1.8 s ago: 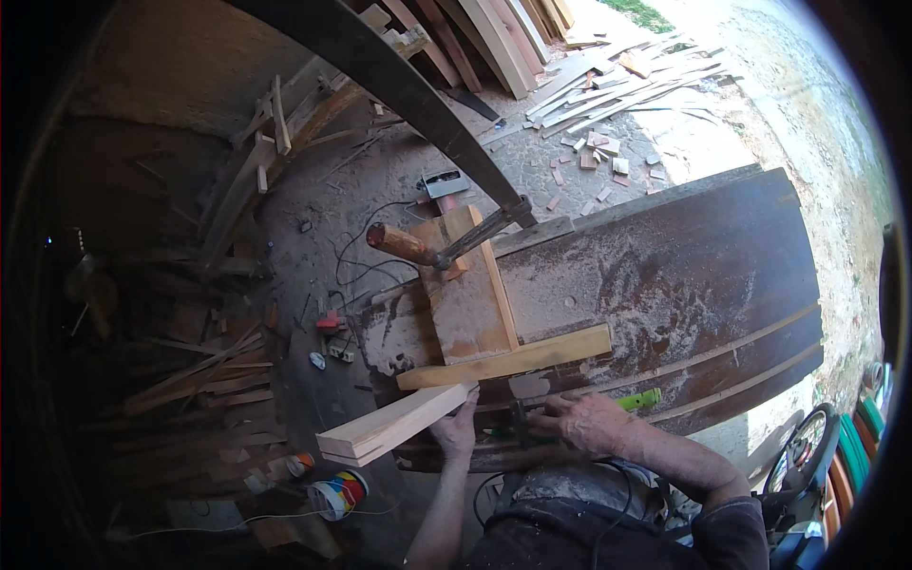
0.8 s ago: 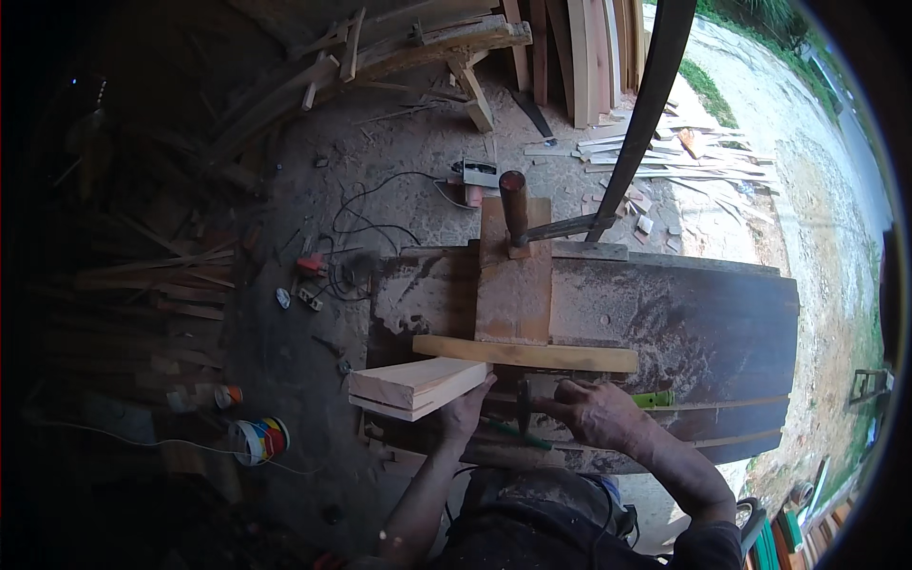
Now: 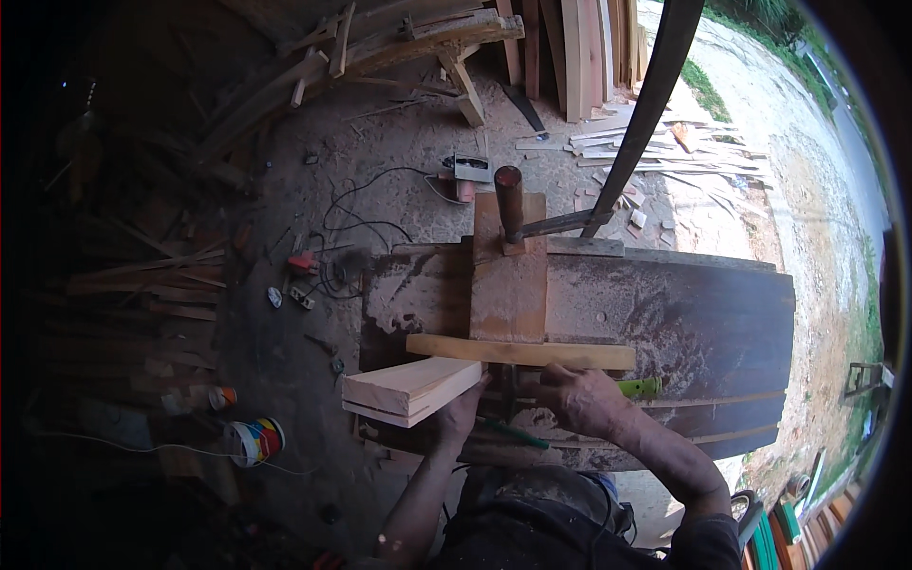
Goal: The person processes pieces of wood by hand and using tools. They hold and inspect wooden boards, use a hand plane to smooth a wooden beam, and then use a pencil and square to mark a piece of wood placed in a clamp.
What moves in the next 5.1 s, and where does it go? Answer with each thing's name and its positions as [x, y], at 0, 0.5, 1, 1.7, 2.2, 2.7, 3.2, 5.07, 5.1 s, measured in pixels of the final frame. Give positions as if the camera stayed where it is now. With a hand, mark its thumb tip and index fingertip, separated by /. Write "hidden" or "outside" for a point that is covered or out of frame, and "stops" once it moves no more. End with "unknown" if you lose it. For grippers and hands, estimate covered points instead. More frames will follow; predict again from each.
short pale wooden board with slotted end: [415, 389] [409, 396] [404, 389] [403, 392] [404, 391] [603, 444] [664, 403] stops
hammer with green handle: [580, 393] [581, 424] [610, 423] [660, 410] [665, 417] [685, 428] stops
left hand: [489, 380]/[476, 367] [488, 381]/[476, 371] [490, 378]/[472, 365] [485, 378]/[478, 367] [485, 381]/[473, 371] [553, 436]/[537, 399] [457, 386]/[433, 371] [472, 395]/[468, 384] [473, 395]/[468, 384]
right hand: [548, 421]/[520, 398] [561, 446]/[530, 431] [583, 441]/[553, 426] [632, 416]/[614, 403] [639, 422]/[626, 410] [565, 455]/[570, 411] [628, 393]/[633, 376] [616, 397]/[628, 372] [616, 398]/[627, 373]

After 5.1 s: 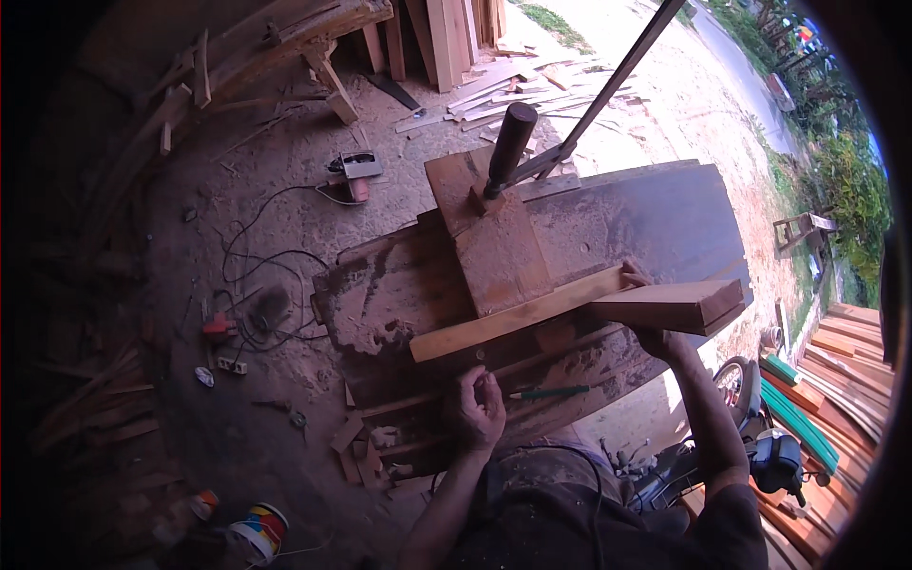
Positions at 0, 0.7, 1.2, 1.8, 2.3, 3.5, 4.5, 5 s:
short pale wooden board with slotted end: [667, 305] [560, 360] [414, 375] [402, 392] [421, 372] [454, 355] [509, 311] [518, 276]
left hand: [490, 377]/[481, 368] [468, 389]/[444, 369] [456, 366]/[440, 351] [454, 369]/[441, 356] [456, 364]/[445, 354] [466, 363]/[449, 349] [482, 347]/[470, 341] [489, 329]/[474, 329]
right hand: [626, 316]/[626, 289] [536, 374]/[530, 355] [546, 337]/[544, 295] [587, 337]/[594, 309] [519, 164]/[502, 73] [474, 111]/[457, 79] [505, 83]/[477, 57] [640, 165]/[603, 111]

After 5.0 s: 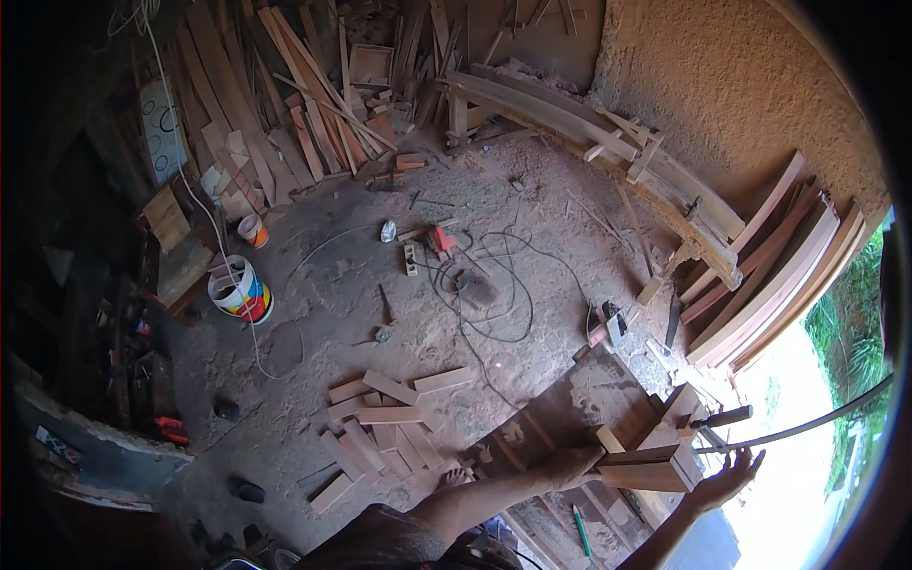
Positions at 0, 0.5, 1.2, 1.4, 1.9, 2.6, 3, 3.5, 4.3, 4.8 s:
short pale wooden board with slotted end: [648, 469] [627, 465] [307, 432] [310, 406] [347, 346] [362, 288] [388, 334] [371, 342] [376, 221] [473, 182]
left hand: [604, 471]/[597, 463] [576, 496]/[576, 458] [312, 428]/[305, 422] [305, 398]/[304, 396] [339, 334]/[347, 335] [358, 282]/[361, 289] [382, 330]/[383, 340] [390, 324]/[390, 336] [385, 219]/[377, 220] [476, 167]/[483, 182]
right hand: [751, 472]/[759, 446] [630, 478]/[654, 451] [425, 435]/[428, 417] [420, 410]/[423, 398] [426, 306]/[429, 302] [442, 282]/[443, 288] [424, 265]/[428, 267] [425, 278]/[429, 278] [431, 246]/[439, 247] [478, 193]/[475, 200]

